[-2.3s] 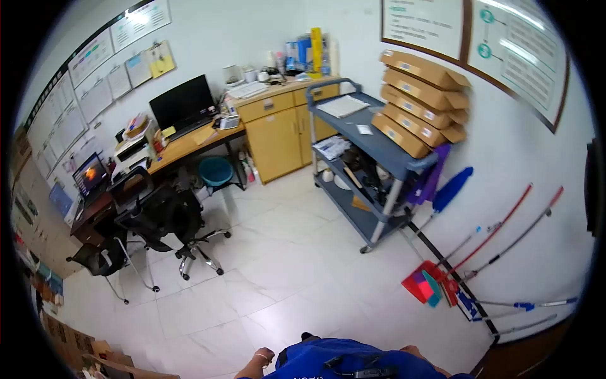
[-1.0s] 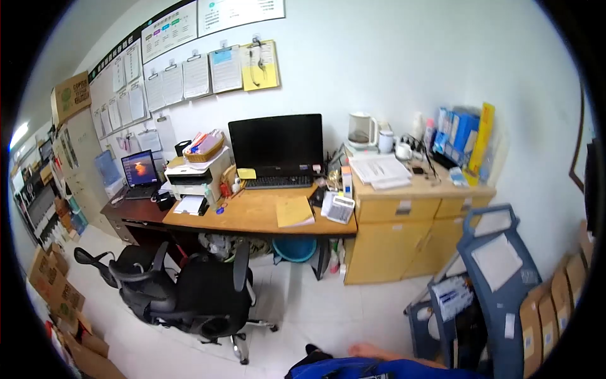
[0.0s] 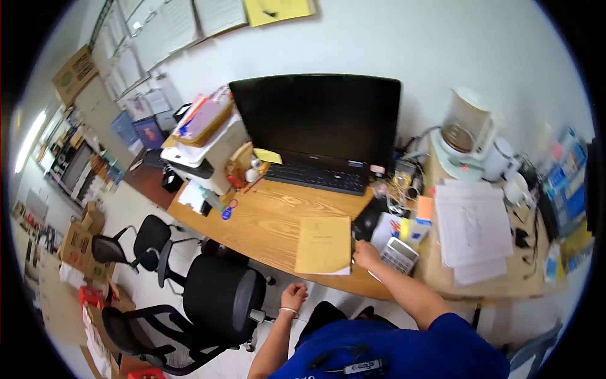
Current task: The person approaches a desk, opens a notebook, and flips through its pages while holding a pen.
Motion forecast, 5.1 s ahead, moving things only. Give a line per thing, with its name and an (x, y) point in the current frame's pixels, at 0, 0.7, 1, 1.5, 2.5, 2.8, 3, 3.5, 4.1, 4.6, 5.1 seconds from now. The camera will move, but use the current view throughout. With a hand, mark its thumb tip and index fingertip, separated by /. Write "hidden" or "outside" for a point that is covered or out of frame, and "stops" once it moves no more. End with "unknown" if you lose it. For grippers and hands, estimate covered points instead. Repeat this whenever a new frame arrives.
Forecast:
yellow-covered notebook: (324, 245) (320, 246) (320, 230) (499, 212) (499, 210) (465, 216) (443, 225) (479, 217) (474, 218) stops
black pen: (353, 248) (345, 228) (489, 217) (552, 218) (549, 211) (541, 214) stops
left hand: (304, 286)/(304, 286) (303, 252)/(295, 248) (291, 231)/(288, 222) (480, 212)/(478, 206) (498, 226)/(497, 226) (443, 234)/(441, 240) (415, 253)/(410, 257) (506, 245)/(508, 237) (503, 255)/(505, 241) stops
right hand: (354, 251)/(357, 248) (336, 241)/(338, 243) (469, 219)/(465, 223) (543, 221)/(542, 222) (532, 220)/(527, 222) (526, 222)/(521, 224) stops

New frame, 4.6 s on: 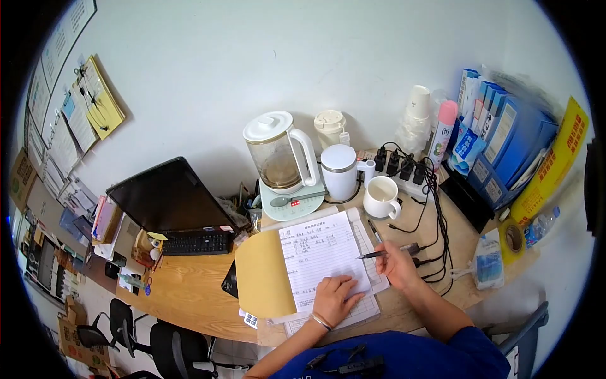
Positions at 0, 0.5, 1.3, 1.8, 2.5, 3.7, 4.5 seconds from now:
left hand: (360, 295)/(355, 283) (357, 293)/(354, 286) (360, 296)/(354, 286) (360, 298)/(358, 292) (359, 296)/(357, 290) (355, 291)/(354, 288) (238, 313)/(240, 318)
right hand: (389, 241)/(377, 251) (387, 244)/(381, 254) (382, 248)/(383, 256) (381, 248)/(382, 257) (381, 249)/(382, 257) (384, 247)/(386, 259) (381, 247)/(387, 263)

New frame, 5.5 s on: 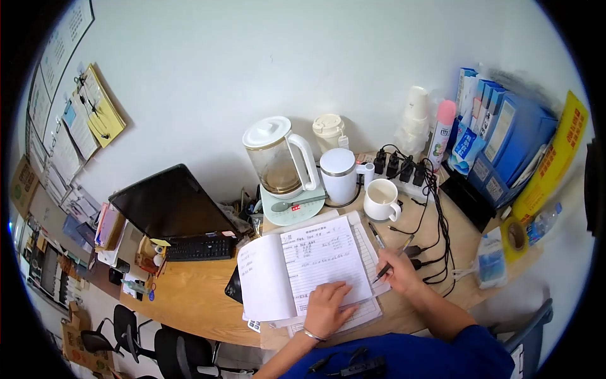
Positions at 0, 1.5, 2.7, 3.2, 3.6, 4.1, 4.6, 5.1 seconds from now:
black pen: (392, 262) (386, 278) (380, 281) (389, 270) (387, 271) (393, 266) (387, 277) (386, 277)
left hand: (354, 304)/(347, 288) (341, 293)/(341, 289) (286, 308)/(283, 304) (350, 309)/(336, 276) (344, 302)/(333, 279) (334, 296)/(331, 294) stops
right hand: (382, 250)/(388, 264) (376, 266)/(381, 279) (366, 278)/(370, 287) (376, 262)/(384, 274) (375, 262)/(383, 275) (383, 257)/(391, 269) (373, 270)/(379, 280) (373, 269)/(380, 280)

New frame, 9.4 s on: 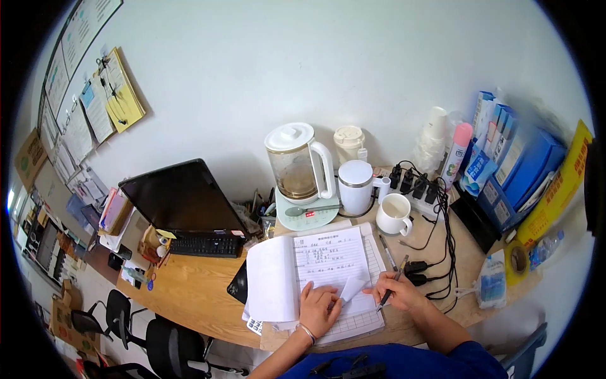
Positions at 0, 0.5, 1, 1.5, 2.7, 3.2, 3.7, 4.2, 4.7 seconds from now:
black pen: (393, 285) (393, 285) (393, 285) (392, 286) (391, 286) (391, 286) (395, 283) (396, 280) (402, 275)
left hand: (339, 302)/(336, 300) (340, 302)/(336, 300) (340, 302)/(336, 300) (342, 304)/(337, 301) (248, 311)/(246, 305) (235, 310)/(225, 305) (354, 315)/(348, 292) (352, 315)/(345, 294) (345, 307)/(342, 300)
right hand: (380, 279)/(383, 289) (380, 279)/(384, 289) (380, 279)/(384, 289) (380, 279)/(383, 289) (379, 280)/(384, 289) (378, 280)/(384, 290) (381, 278)/(384, 287) (385, 272)/(390, 283) (393, 265)/(399, 279)

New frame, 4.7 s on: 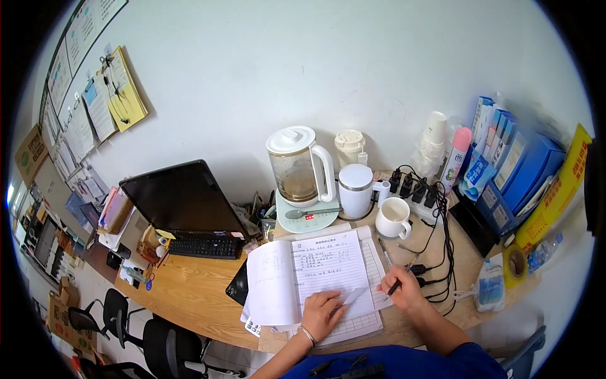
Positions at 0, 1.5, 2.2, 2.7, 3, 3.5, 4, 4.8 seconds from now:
black pen: (401, 278) (392, 288) stops
right hand: (392, 268)/(397, 282) (380, 280)/(386, 293) stops

